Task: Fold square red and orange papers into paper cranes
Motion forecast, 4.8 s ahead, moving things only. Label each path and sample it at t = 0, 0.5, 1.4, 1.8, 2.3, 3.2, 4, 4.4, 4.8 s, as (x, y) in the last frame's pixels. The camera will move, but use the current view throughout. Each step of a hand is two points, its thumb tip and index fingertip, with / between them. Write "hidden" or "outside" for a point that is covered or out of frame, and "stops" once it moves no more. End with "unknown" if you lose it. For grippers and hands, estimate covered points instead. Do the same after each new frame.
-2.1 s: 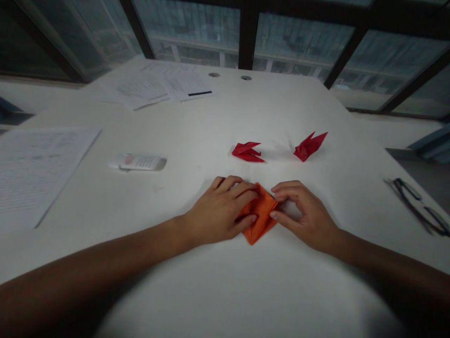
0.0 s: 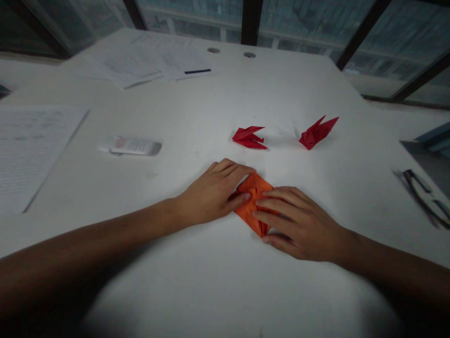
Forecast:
orange origami paper: (254, 204) (253, 209) (257, 214) (257, 211) (257, 207) (265, 205) (263, 203) (262, 196) (254, 195)
left hand: (248, 195)/(257, 177) (244, 197)/(262, 168) (253, 213)/(254, 202) (254, 211)/(255, 204) (243, 194)/(264, 189) (252, 203)/(251, 204) (249, 197)/(235, 201) (257, 197)/(249, 187) (239, 174)/(240, 163)
right hand: (264, 238)/(256, 217) (266, 229)/(258, 221) (267, 234)/(266, 230) (267, 247)/(261, 242) (269, 230)/(261, 220) (280, 200)/(277, 177) (283, 197)/(279, 172) (278, 206)/(277, 176) (279, 207)/(270, 185)

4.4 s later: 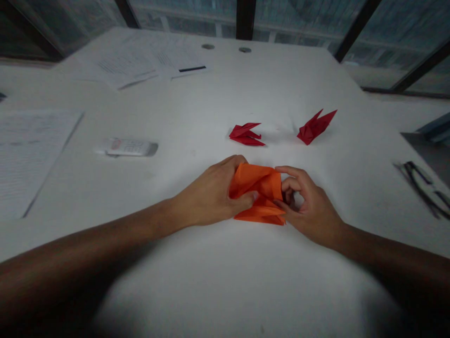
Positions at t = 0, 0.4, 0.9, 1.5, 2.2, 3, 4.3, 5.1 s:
orange origami paper: (260, 193) (252, 193) (251, 199) (253, 200) (251, 200) (250, 199) (262, 178) (259, 183)
left hand: (255, 194)/(246, 184) (237, 172)/(237, 161) (241, 171)/(237, 159) (236, 167)/(234, 162) (240, 198)/(241, 182) (231, 172)/(237, 165) (227, 157)/(220, 153) (228, 162)/(227, 153)
right hand: (277, 203)/(274, 173) (277, 204)/(268, 181) (269, 217)/(258, 198) (292, 222)/(277, 207) (265, 242)/(257, 220) (269, 225)/(262, 215) (284, 186)/(280, 175) (273, 199)/(277, 192)

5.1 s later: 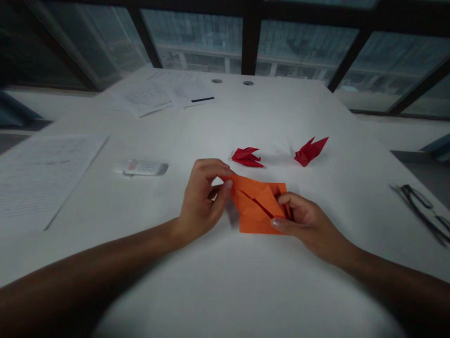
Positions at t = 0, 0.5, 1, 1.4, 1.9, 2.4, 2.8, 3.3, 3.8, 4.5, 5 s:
orange origami paper: (257, 204) (257, 204) (256, 228) (255, 231) (255, 229) (253, 228) (250, 226) (248, 223) (253, 221) (257, 213) (256, 213)
left hand: (229, 184)/(228, 177) (219, 187)/(235, 176) (246, 250)/(255, 218) (244, 226)/(258, 212) (240, 221)/(258, 226) (244, 251)/(262, 226) (232, 240)/(262, 220) (222, 235)/(262, 215) (241, 224)/(260, 219) (253, 222)/(266, 215) (248, 219)/(265, 214)
right hand: (270, 220)/(275, 212) (279, 225)/(275, 230) (275, 253)/(279, 235) (278, 210)/(278, 213) (278, 220)/(266, 219) (267, 234)/(271, 220) (266, 252)/(260, 244) (269, 248)/(260, 244) (264, 251)/(264, 241) (265, 250)/(259, 239) (264, 254)/(256, 240)

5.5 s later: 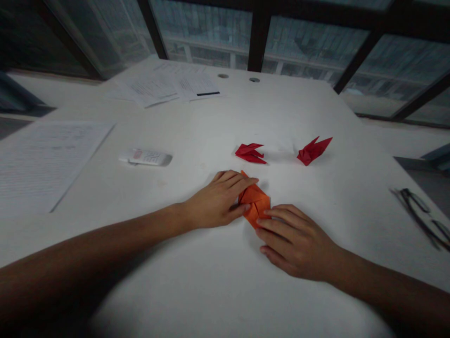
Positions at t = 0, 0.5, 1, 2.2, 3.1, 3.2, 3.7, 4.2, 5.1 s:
orange origami paper: (256, 205) (255, 207) (255, 205) (255, 208) (259, 212) (259, 212) (260, 203) (258, 197) (247, 209)
left hand: (247, 207)/(259, 184) (250, 214)/(266, 198) (251, 214)/(262, 213) (246, 207)/(269, 195) (242, 222)/(245, 219) (240, 221)/(244, 219) (245, 208)/(243, 211) (238, 204)/(239, 200) (245, 182)/(240, 172)
right hand: (263, 248)/(256, 233) (264, 247)/(257, 235) (265, 245)/(255, 234) (270, 223)/(268, 212) (277, 212)/(270, 199) (277, 212)/(271, 200) (276, 212)/(280, 190) (277, 214)/(267, 205) (263, 246)/(252, 229)

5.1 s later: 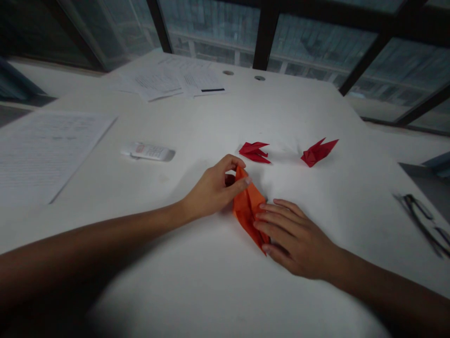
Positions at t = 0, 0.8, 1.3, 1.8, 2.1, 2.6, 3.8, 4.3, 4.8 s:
orange origami paper: (250, 208) (249, 215) (248, 213) (246, 213) (248, 212) (246, 213) (246, 214) (248, 216) (250, 226)
left hand: (249, 181)/(244, 170) (253, 191)/(253, 185) (237, 202)/(238, 204) (234, 197)/(233, 202) (244, 196)/(241, 197) (252, 199)/(253, 169) (248, 198)/(254, 168) (248, 199)/(254, 196) (248, 204)/(256, 204)
right hand: (264, 246)/(254, 229) (263, 275)/(255, 243) (267, 284)/(244, 253) (263, 294)/(239, 254) (260, 282)/(244, 244) (261, 283)/(245, 250) (261, 275)/(246, 252) (260, 275)/(245, 249) (278, 222)/(265, 206)

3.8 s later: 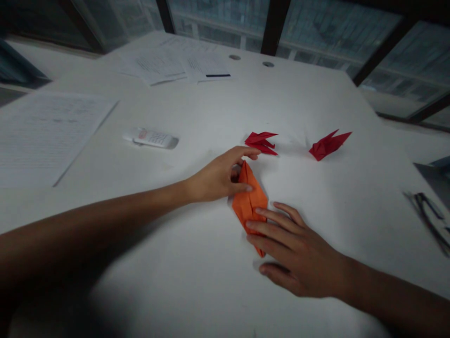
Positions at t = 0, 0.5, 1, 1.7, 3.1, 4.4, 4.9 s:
orange origami paper: (250, 205) (252, 207) (255, 217) (260, 219) (264, 205) (260, 209) (258, 211)
left hand: (253, 189)/(260, 159) (253, 190)/(259, 187) (253, 196)/(261, 195) (257, 203)/(258, 200) (255, 206)/(254, 196) (260, 202)/(263, 197) (258, 199)/(258, 202)
right hand: (263, 265)/(249, 242) (263, 265)/(249, 239) (283, 214)/(270, 198) (272, 227)/(263, 215) (273, 232)/(275, 224) (277, 230)/(264, 221) (274, 230)/(264, 212)

